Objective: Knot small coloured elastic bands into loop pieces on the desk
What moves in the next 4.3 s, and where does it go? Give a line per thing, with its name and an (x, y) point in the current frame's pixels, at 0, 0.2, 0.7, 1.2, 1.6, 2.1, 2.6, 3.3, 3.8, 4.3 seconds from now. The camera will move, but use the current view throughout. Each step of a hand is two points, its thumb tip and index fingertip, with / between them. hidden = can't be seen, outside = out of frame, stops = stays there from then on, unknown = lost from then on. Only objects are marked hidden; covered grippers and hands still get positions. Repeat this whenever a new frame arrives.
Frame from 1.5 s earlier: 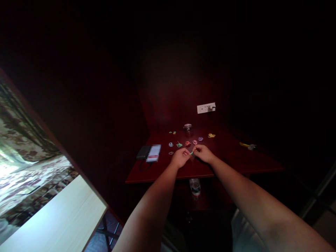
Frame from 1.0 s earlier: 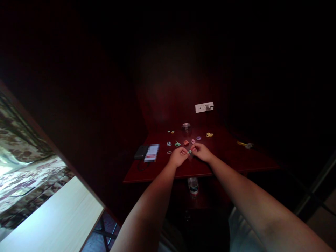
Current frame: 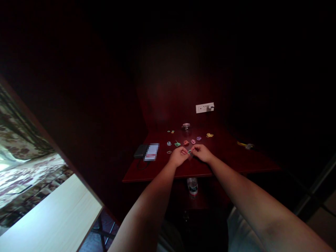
teal elastic band: (190, 151) (190, 151) (190, 152) (189, 151) (189, 151) (189, 151) (189, 151) (180, 137) (182, 139) (183, 138)
left hand: (190, 155)/(187, 154) (190, 154)/(188, 154) (188, 154)/(188, 155) (187, 152)/(188, 154) (187, 152)/(187, 152) (188, 153)/(189, 152) (188, 153)/(188, 153) (181, 138)/(181, 139) (181, 140)/(181, 141) (182, 139)/(181, 138)
right hand: (191, 151)/(192, 153) (191, 151)/(192, 153) (190, 152)/(191, 153) (191, 151)/(192, 152) (190, 151)/(192, 152) (189, 152)/(191, 153) (190, 151)/(193, 152) (181, 136)/(182, 137) (183, 138)/(184, 140) (183, 139)/(183, 137)

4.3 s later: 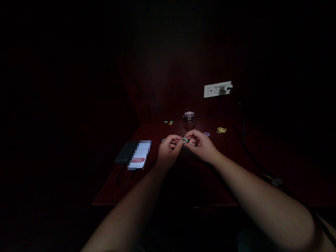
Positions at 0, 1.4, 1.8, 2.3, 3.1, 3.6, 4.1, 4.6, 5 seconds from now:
left hand: (183, 142)/(181, 138) (183, 142)/(182, 140) (182, 142)/(182, 142) (182, 142)/(181, 141) (181, 142)/(181, 140) (183, 144)/(183, 141) (186, 147)/(186, 145) stops
right hand: (184, 143)/(185, 138) (186, 141)/(185, 141) (187, 139)/(186, 140) (187, 141)/(186, 142) (186, 143)/(186, 142) (186, 142)/(188, 144) (190, 137)/(193, 139) (186, 142)/(187, 140) (186, 144)/(186, 143)

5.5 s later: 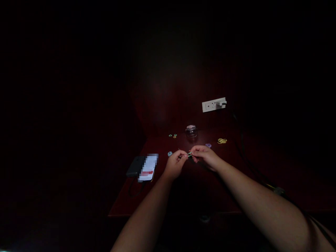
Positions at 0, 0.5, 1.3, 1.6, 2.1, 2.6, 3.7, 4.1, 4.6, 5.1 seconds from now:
right hand: (191, 153)/(192, 155) (191, 151)/(189, 153) (190, 158)/(190, 156) (190, 155)/(192, 156) (190, 156)/(192, 158) (189, 159)/(191, 160) (189, 160)/(194, 160) (190, 159)/(193, 159) (190, 160)/(194, 160) (190, 158)/(194, 158)

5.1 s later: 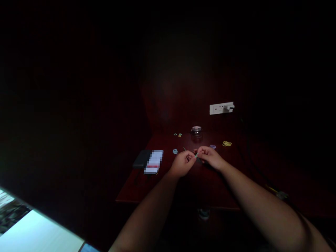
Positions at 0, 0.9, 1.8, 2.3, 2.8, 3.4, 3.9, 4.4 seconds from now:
left hand: (196, 158)/(196, 159) (195, 158)/(195, 159) (193, 156)/(193, 154) (196, 159)/(197, 156) (195, 157)/(195, 158) (194, 156)/(194, 157) (192, 155)/(193, 155) (193, 154)/(192, 153)

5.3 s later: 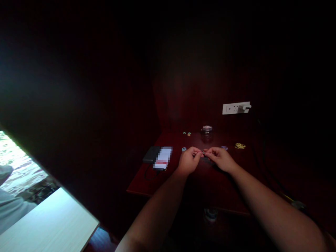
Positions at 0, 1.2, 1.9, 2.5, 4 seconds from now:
teal elastic band: (203, 153) (206, 153) (202, 162) (195, 148) hidden
small teal elastic loop piece: (184, 133) (184, 133) (184, 133) (184, 133) (197, 139)
left hand: (201, 153)/(202, 153) (203, 154)/(203, 153) (198, 165)/(198, 165) (195, 149)/(194, 149) (196, 137)/(196, 138)
right hand: (205, 154)/(206, 157) (205, 155)/(206, 155) (203, 161)/(205, 164) (202, 170)/(205, 170) (199, 160)/(203, 163)

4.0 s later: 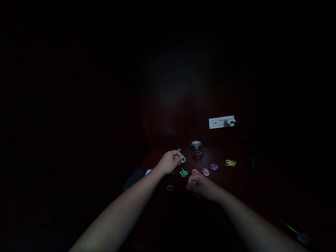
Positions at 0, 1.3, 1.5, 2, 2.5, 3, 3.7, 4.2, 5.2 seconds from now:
small teal elastic loop piece: (183, 160) (200, 185) (200, 184) (199, 183) (199, 183) (200, 181) (200, 183) (200, 180) (201, 180)
left hand: (182, 157)/(183, 158) (199, 185)/(201, 179) (198, 182)/(199, 179) (197, 182)/(198, 178) (197, 182)/(199, 179) (198, 182)/(199, 179) (198, 183)/(199, 180) (197, 182)/(199, 182) (198, 182)/(200, 183)
right hand: (186, 187)/(191, 189) (200, 182)/(201, 181) (200, 185)/(199, 182) (200, 185)/(199, 182) (200, 184)/(200, 181) (201, 183)/(200, 180) (201, 183)/(201, 182) (203, 178)/(204, 178) (204, 177)/(205, 178)

